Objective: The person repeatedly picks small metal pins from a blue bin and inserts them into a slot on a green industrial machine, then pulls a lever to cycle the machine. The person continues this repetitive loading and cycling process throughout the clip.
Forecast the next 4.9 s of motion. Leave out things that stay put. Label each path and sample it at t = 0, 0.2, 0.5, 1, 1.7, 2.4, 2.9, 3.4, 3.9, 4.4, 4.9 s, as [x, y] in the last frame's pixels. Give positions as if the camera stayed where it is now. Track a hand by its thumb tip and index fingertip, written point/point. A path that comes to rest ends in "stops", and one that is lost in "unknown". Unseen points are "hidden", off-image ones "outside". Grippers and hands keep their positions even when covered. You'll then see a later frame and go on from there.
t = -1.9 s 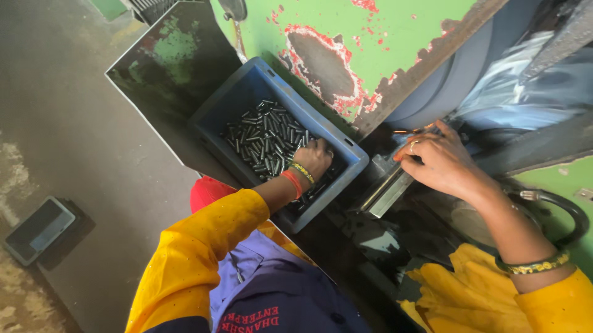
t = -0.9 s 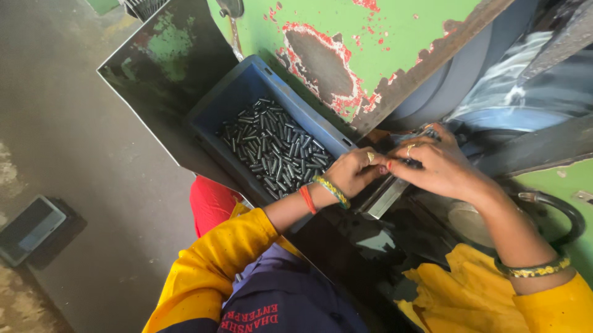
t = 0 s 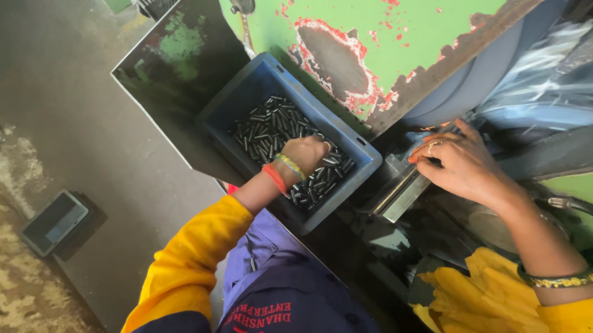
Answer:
small metal pin: [328, 146] [376, 161] [413, 176] hidden hidden hidden hidden hidden hidden hidden hidden
left hand: [323, 156]/[327, 153] [367, 169]/[367, 157] [400, 184]/[402, 174] [333, 157]/[333, 153] [360, 163]/[362, 152] [342, 157]/[341, 149] [335, 162]/[331, 154] [406, 169]/[405, 161] [346, 160]/[343, 150] [284, 175]/[284, 172] [348, 174]/[350, 161]
right hand: [421, 164]/[416, 161] [423, 163]/[419, 161] [418, 163]/[414, 158] [416, 170]/[412, 168] [420, 159]/[418, 156] [408, 167]/[405, 160] [412, 161]/[408, 160] [418, 153]/[412, 150] [412, 169]/[411, 167] [407, 165]/[407, 165] [410, 162]/[408, 164]

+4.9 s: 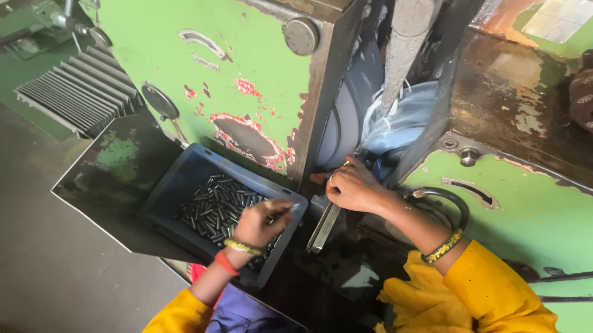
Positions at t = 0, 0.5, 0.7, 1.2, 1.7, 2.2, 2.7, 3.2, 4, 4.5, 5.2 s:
small metal pin: hidden hidden hidden hidden hidden hidden hidden hidden [241, 185] [328, 208] hidden
left hand: [287, 219]/[286, 208] [319, 207]/[326, 198] [284, 203]/[281, 197] [275, 233]/[281, 228] [313, 215]/[312, 205] [315, 209]/[323, 194] [259, 190]/[254, 186] [260, 192]/[259, 186] [269, 200]/[264, 192] [321, 218]/[321, 208] [267, 205]/[272, 199]
right hand: [332, 195]/[333, 196] [330, 210]/[335, 202] [332, 205]/[334, 204] [331, 200]/[333, 201] [336, 193]/[337, 192] [333, 188]/[327, 176] [407, 240]/[404, 216] [412, 241]/[408, 217] [330, 199]/[330, 196] [334, 194]/[331, 192] [330, 202]/[327, 201]

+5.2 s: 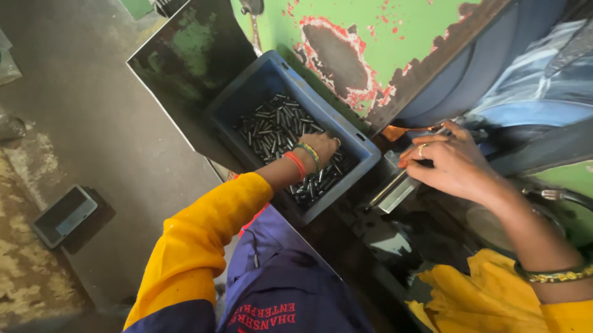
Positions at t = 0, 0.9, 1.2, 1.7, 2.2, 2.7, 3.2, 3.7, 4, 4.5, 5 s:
left hand: [327, 150]/[334, 145] [399, 184]/[398, 171] [399, 175]/[404, 164] [323, 165]/[329, 161] [364, 165]/[367, 155] [392, 176]/[398, 171] [341, 142]/[342, 133] [311, 159]/[314, 155] [344, 157]/[341, 149] [387, 181]/[397, 172] [341, 152]/[341, 146]

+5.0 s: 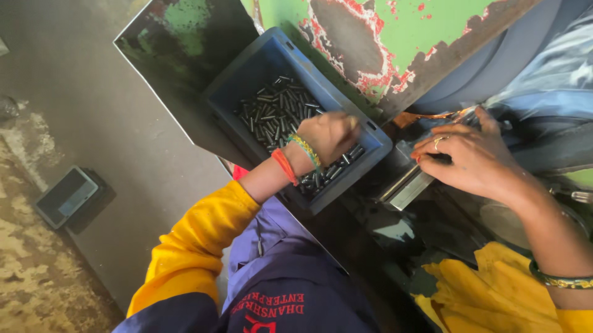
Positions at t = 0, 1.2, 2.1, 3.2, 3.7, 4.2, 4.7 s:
left hand: [352, 141]/[352, 133] [400, 157]/[419, 149] [333, 161]/[333, 152] [318, 147]/[322, 142] [333, 157]/[334, 145] [414, 163]/[420, 155] [318, 141]/[324, 137]

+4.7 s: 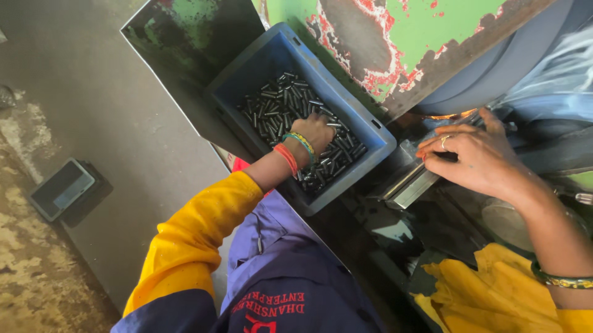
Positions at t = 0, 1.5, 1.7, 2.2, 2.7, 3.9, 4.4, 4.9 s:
left hand: [321, 139]/[327, 135] [335, 151]/[333, 139] [322, 147]/[321, 140] [374, 160]/[375, 149] [415, 165]/[422, 159] [383, 159]/[383, 147] [401, 156]/[415, 148] [335, 134]/[338, 129]
right hand: [428, 164]/[424, 157] [428, 163]/[425, 157] [430, 162]/[425, 158] [435, 156]/[429, 153] [428, 158]/[425, 153] [436, 155]/[431, 151] [422, 169]/[423, 157] [427, 163]/[423, 158]

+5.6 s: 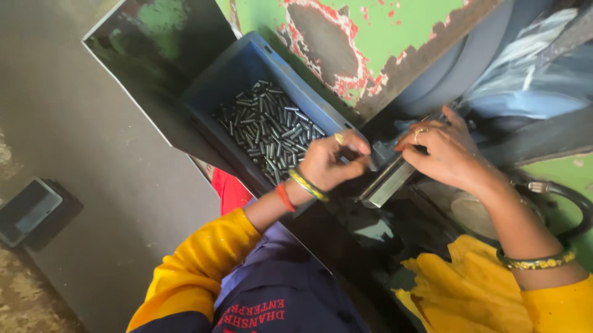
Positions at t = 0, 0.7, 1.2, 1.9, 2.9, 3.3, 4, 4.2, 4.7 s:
left hand: [366, 163]/[366, 151] [331, 137]/[336, 128] [298, 137]/[299, 134] [382, 171]/[389, 160] [280, 152]/[281, 148] [374, 165]/[375, 155] [327, 148]/[328, 138] [289, 172]/[292, 162] [285, 175]/[290, 168]
right hand: [407, 151]/[402, 150] [397, 163]/[394, 158] [402, 156]/[396, 155] [406, 150]/[400, 147] [402, 158]/[396, 155] [404, 154]/[400, 151] [399, 167]/[395, 159] [400, 163]/[395, 157] [401, 159]/[397, 155]

